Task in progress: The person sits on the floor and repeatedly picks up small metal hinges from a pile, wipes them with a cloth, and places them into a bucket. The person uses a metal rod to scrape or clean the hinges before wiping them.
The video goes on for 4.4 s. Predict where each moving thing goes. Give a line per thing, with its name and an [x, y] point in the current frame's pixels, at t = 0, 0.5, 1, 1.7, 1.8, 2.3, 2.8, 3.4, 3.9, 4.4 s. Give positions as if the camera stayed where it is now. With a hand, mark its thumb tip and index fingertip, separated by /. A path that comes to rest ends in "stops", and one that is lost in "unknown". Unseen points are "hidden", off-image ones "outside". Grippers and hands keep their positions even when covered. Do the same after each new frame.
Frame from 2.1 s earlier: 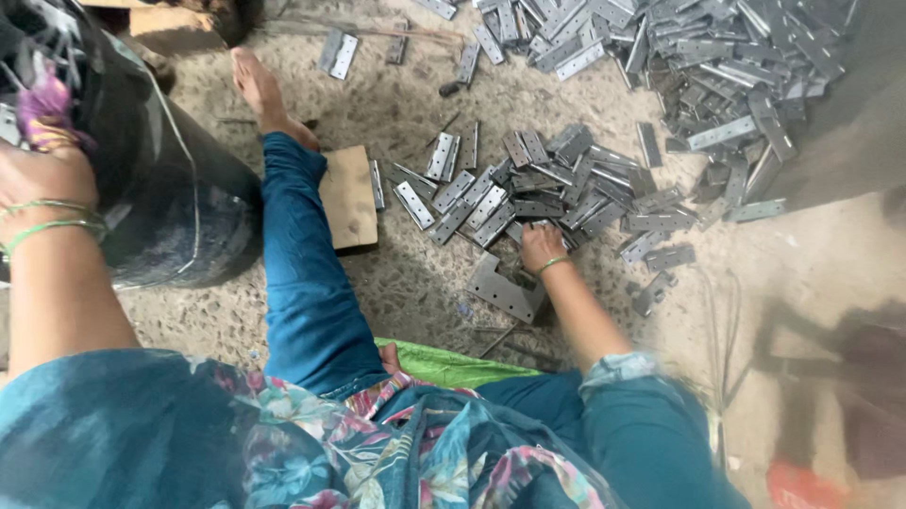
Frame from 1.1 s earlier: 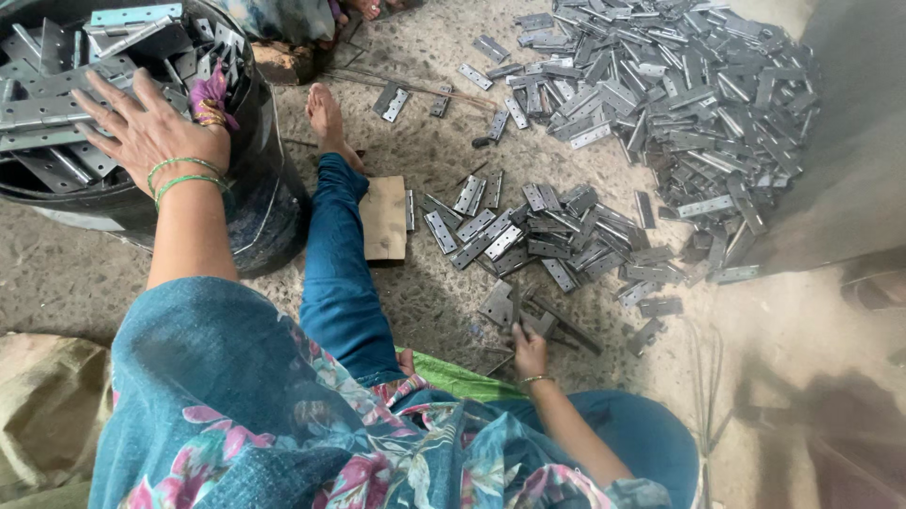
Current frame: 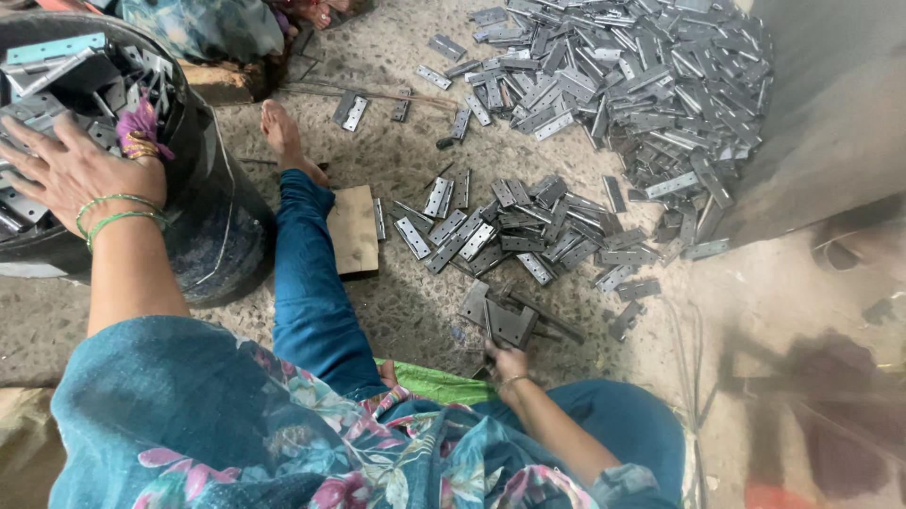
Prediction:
large steel bolt used as a hammer: [546, 315] [546, 315] [546, 315] [546, 315] [524, 309] [519, 311] [520, 281] [475, 276] [476, 289] [480, 300]
steel hinge with pin: [490, 325] [493, 315] [489, 325] [454, 314] [444, 313] [448, 305] [456, 302] [462, 303] [466, 304] [467, 311]
left hand: [149, 143]/[64, 121] [135, 131]/[61, 126] [178, 161]/[112, 131] [457, 315]/[462, 310] [447, 310]/[449, 306] [452, 313]/[448, 301] [455, 314]/[454, 298] [467, 315]/[459, 310] [472, 314]/[465, 304] [464, 330]/[462, 315]
right hand: [487, 334]/[488, 331] [499, 318]/[489, 325] [494, 324]/[489, 338] [492, 342]/[496, 332] [524, 330]/[534, 318] [543, 322]/[541, 303] [528, 301]/[533, 281] [503, 314]/[490, 283] [496, 313]/[484, 287] [493, 319]/[489, 292]

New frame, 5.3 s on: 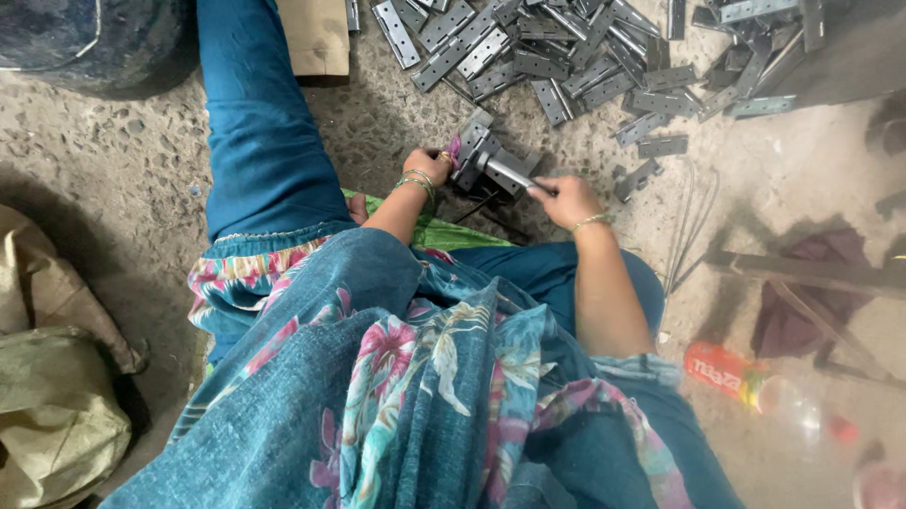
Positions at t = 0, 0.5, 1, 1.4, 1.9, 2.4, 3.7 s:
large steel bolt used as a hammer: [514, 175] [508, 166] [503, 163] [544, 136] [516, 136] [524, 115] hidden
steel hinge with pin: [466, 156] [461, 146] [459, 144] [471, 172] [472, 157] [477, 148] outside
left hand: [457, 145]/[447, 146] [455, 167]/[428, 162] [457, 167]/[431, 162] [490, 151]/[484, 167] [484, 127]/[478, 142] [488, 115]/[484, 131] outside
right hand: [528, 189]/[535, 175] [525, 183]/[535, 172] [512, 178]/[523, 168] [556, 159]/[557, 159] [529, 157]/[531, 159] [528, 149]/[517, 159] [530, 98]/[559, 80]

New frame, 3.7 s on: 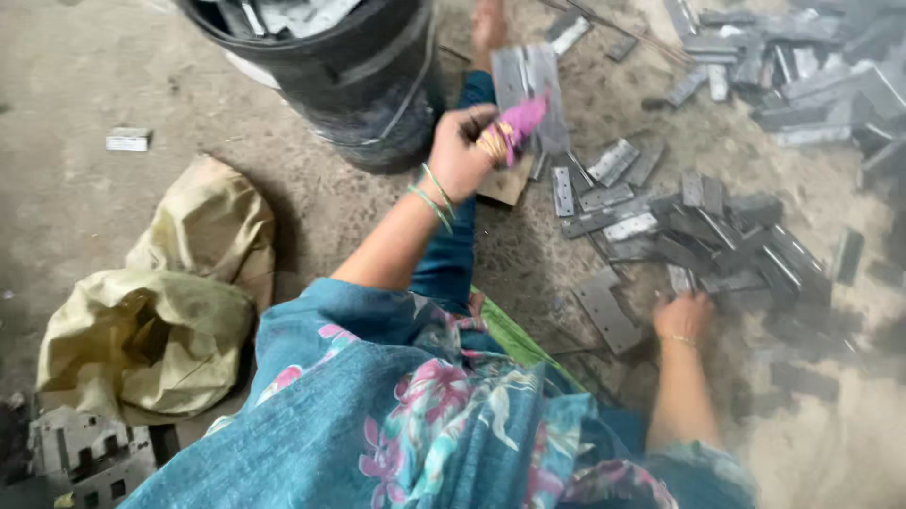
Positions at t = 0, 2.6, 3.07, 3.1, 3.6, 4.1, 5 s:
steel hinge with pin: hidden [599, 303] [596, 326] [598, 320] [566, 326] [553, 315] [583, 312]
right hand: [654, 286]/[690, 282] [599, 297]/[595, 300] [606, 313]/[598, 318] [605, 314]/[599, 318] [568, 312]/[566, 313] [561, 321]/[558, 320] [596, 323]/[589, 315]

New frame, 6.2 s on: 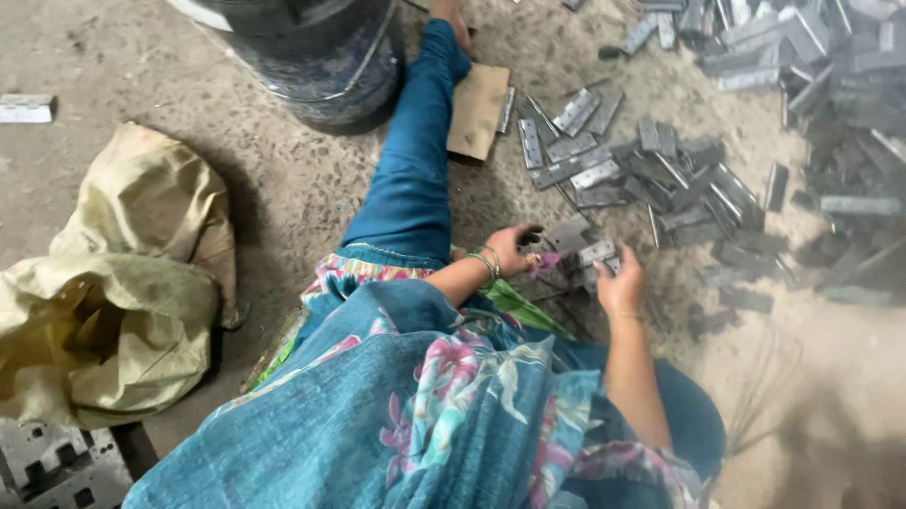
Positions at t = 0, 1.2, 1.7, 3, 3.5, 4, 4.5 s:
steel hinge with pin: [596, 256] [600, 279] hidden hidden hidden hidden hidden
steel hinge with pin: hidden hidden [728, 282] [696, 224] [622, 261] [578, 257] [587, 251]
left hand: [541, 257]/[547, 226] [454, 165]/[463, 163] [450, 241]/[464, 219] [485, 229]/[492, 214] [484, 234]/[493, 221] stops
right hand: [594, 262]/[615, 238] [586, 279]/[592, 264] [699, 281]/[718, 289] [700, 239]/[694, 230] [632, 258]/[621, 255] [576, 257]/[573, 257] [574, 260]/[579, 256]

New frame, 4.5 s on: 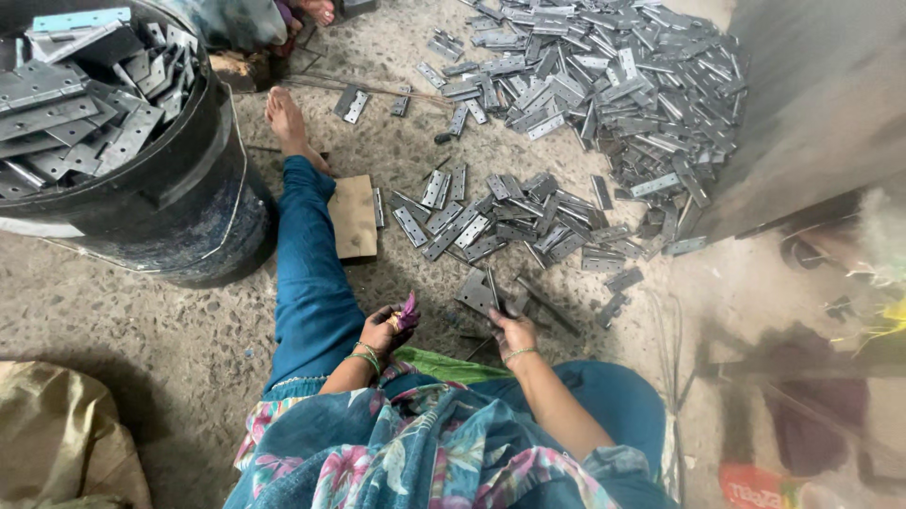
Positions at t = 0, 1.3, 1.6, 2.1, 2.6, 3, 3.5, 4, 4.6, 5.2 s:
large steel bolt used as a hammer: [548, 304] [548, 304] [548, 304] [548, 304] [548, 304] [548, 304] [536, 292] [536, 298] [512, 282] [498, 283]
steel hinge with pin: [495, 297] [474, 315] [461, 307] [459, 310] [457, 324] [462, 315] [462, 300] [480, 288] [479, 294] [478, 299]
left hand: [403, 323]/[410, 300] [466, 299]/[446, 284] [461, 298]/[458, 286] [460, 301]/[455, 292] [455, 315]/[456, 309] [457, 318]/[458, 304] [458, 303]/[463, 288] [481, 295]/[485, 277] [478, 302]/[481, 283] [483, 302]/[485, 286]
right hand: [488, 309]/[492, 304] [475, 310]/[473, 316] [469, 312]/[462, 309] [474, 315]/[470, 311] [477, 322]/[477, 324] [484, 317]/[480, 319] [526, 300]/[535, 290] [553, 321]/[560, 313] [514, 309]/[519, 315] [512, 307]/[514, 317]

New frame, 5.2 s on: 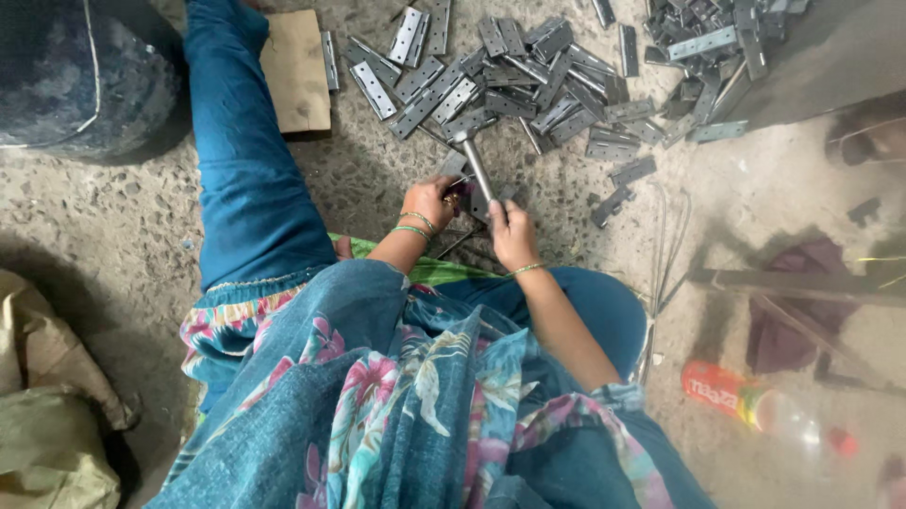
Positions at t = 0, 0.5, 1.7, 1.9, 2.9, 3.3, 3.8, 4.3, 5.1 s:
large steel bolt used as a hammer: [477, 170] [485, 172] [540, 205] stops
steel hinge with pin: hidden hidden [611, 149] [611, 149] [531, 154] [476, 192] [485, 182] [473, 185] [466, 199]
left hand: [459, 192]/[462, 172] [458, 191]/[463, 171] outside outside outside outside outside outside [234, 72]/[183, 36]
right hand: [492, 201]/[493, 212] [500, 197]/[503, 207] [594, 180]/[619, 158] [596, 178]/[618, 143] [526, 151]/[533, 145] [477, 180]/[471, 190] [487, 187]/[478, 187] [474, 189]/[460, 195] [461, 197]/[457, 202]

